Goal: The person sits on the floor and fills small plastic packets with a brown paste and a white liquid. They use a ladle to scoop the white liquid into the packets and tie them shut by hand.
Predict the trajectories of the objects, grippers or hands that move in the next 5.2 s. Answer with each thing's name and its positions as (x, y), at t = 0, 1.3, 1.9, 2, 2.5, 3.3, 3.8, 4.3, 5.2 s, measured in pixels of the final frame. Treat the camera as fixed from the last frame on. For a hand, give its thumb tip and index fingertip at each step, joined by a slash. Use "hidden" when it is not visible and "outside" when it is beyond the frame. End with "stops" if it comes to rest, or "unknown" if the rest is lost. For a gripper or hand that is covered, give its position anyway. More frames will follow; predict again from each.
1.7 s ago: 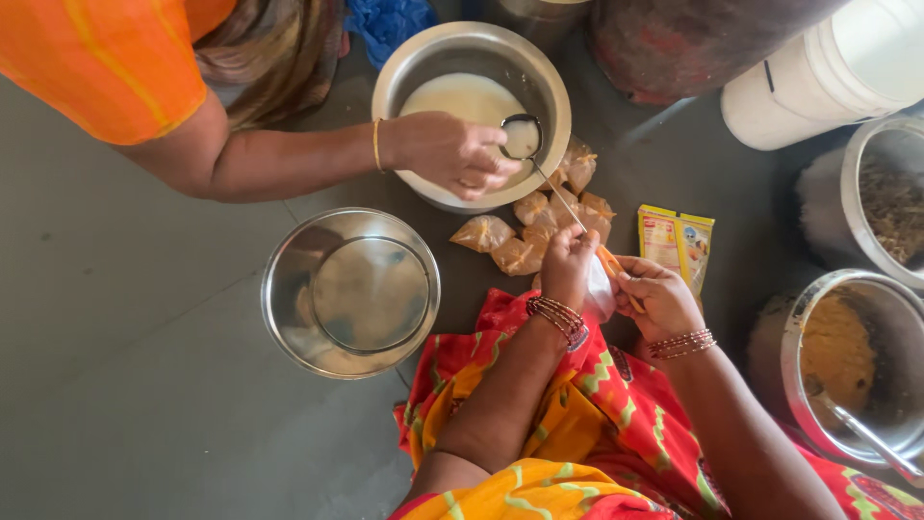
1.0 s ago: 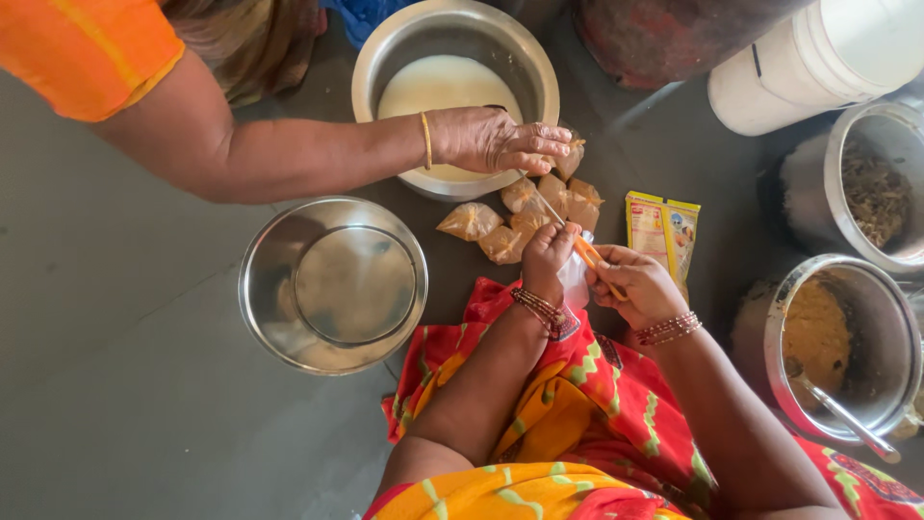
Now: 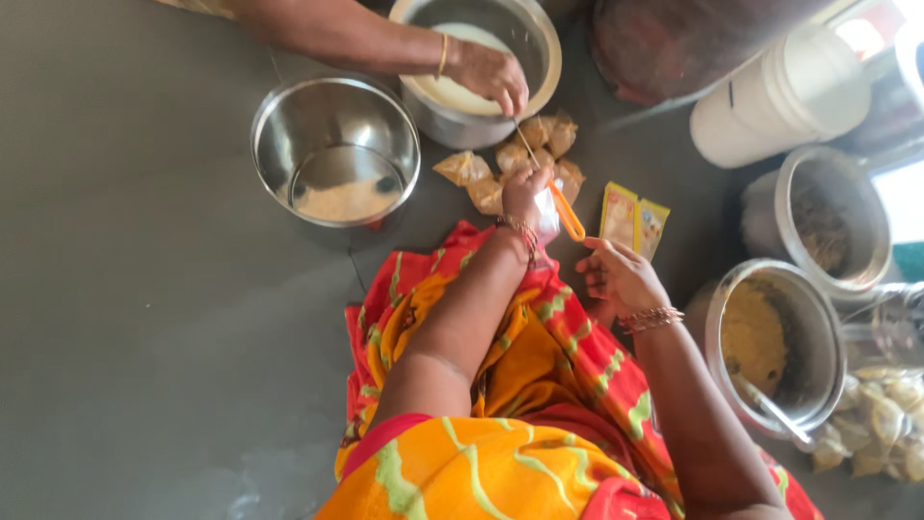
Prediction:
ladle with orange handle: (539, 166) (553, 159) (541, 152) (536, 147) (526, 143) (521, 129) (596, 177) stops
small clear plastic bag: (546, 212) (492, 211) (505, 194) (504, 187) (498, 182) (499, 180) (564, 251) (674, 341) (633, 328)
left hand: (549, 158)/(552, 164) (497, 171)/(498, 176) (497, 144)/(503, 148) (492, 141)/(501, 145) (485, 135)/(492, 137) (466, 129)/(489, 140) (564, 230)/(577, 217) (651, 350)/(679, 331) (617, 318)/(638, 295)
right hand: (597, 232)/(577, 235) (593, 345)/(580, 340) (605, 341)/(595, 335) (608, 340)/(596, 335) (609, 338)/(598, 333) (605, 337)/(593, 333) (606, 326)/(601, 316) (667, 358)/(696, 327) (638, 322)/(667, 297)

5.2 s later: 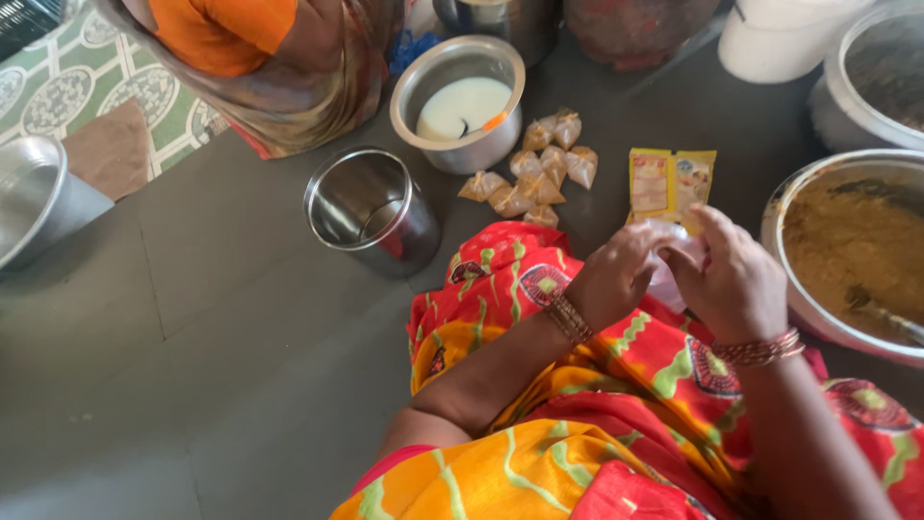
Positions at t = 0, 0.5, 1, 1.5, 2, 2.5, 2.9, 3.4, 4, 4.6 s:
small clear plastic bag: (673, 266) (663, 221) (658, 268) (645, 250) (649, 264) (669, 268) (677, 302) (741, 362) (739, 311) (725, 294)
left hand: (655, 263)/(665, 231) (628, 230)/(628, 206) (634, 250)/(636, 233) (625, 247)/(629, 243) (603, 247)/(601, 228) (634, 279)/(651, 265) (649, 316)/(677, 278) (698, 363)/(727, 323) (706, 325)/(718, 313) (698, 300)/(711, 283)
right hand: (671, 256)/(695, 221) (694, 262)/(699, 214) (688, 277)/(695, 244) (682, 273)/(679, 254) (718, 281)/(712, 267) (717, 285)/(719, 289) (702, 326)/(702, 282) (810, 417)/(785, 376) (784, 321)/(794, 307) (763, 304)/(766, 302)

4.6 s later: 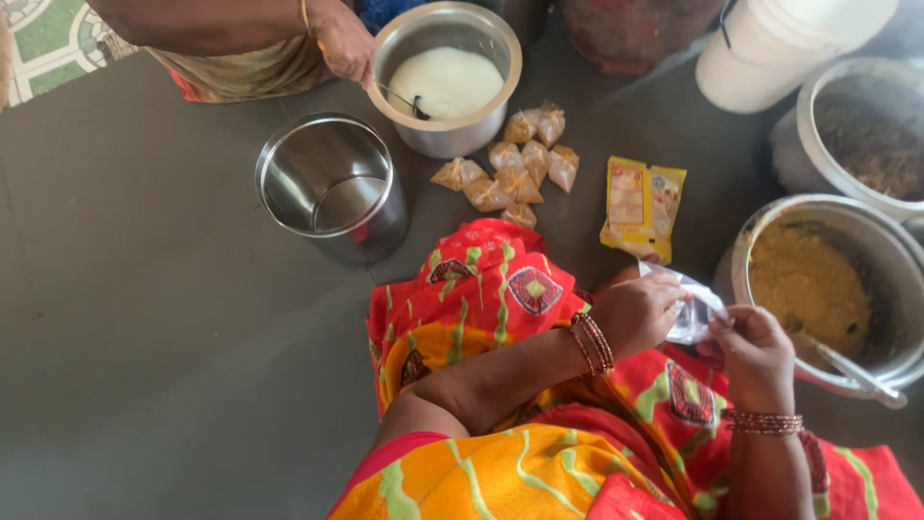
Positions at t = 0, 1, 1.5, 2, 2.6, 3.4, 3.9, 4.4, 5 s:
small clear plastic bag: (687, 308) (668, 308) (672, 306) (661, 329) (664, 298) (681, 347) (706, 351) (778, 314) (783, 250)
steel serving spoon: (847, 367) (847, 367) (847, 367) (847, 367) (847, 367) (847, 367) (847, 367) (834, 382) (822, 397)
left hand: (665, 313)/(679, 298) (651, 299)/(661, 286) (655, 294)/(667, 286) (656, 293)/(669, 283) (638, 284)/(641, 264) (644, 351)/(663, 330) (672, 334)/(681, 316) (743, 296)/(773, 277) (762, 254)/(788, 219)
right hand: (716, 319)/(717, 317) (696, 314)/(695, 309) (697, 311)/(699, 307) (562, 209)/(527, 164) (502, 202)/(497, 194) (741, 356)/(751, 352) (720, 380)/(744, 340) (807, 346)/(833, 311) (853, 415)/(888, 441)

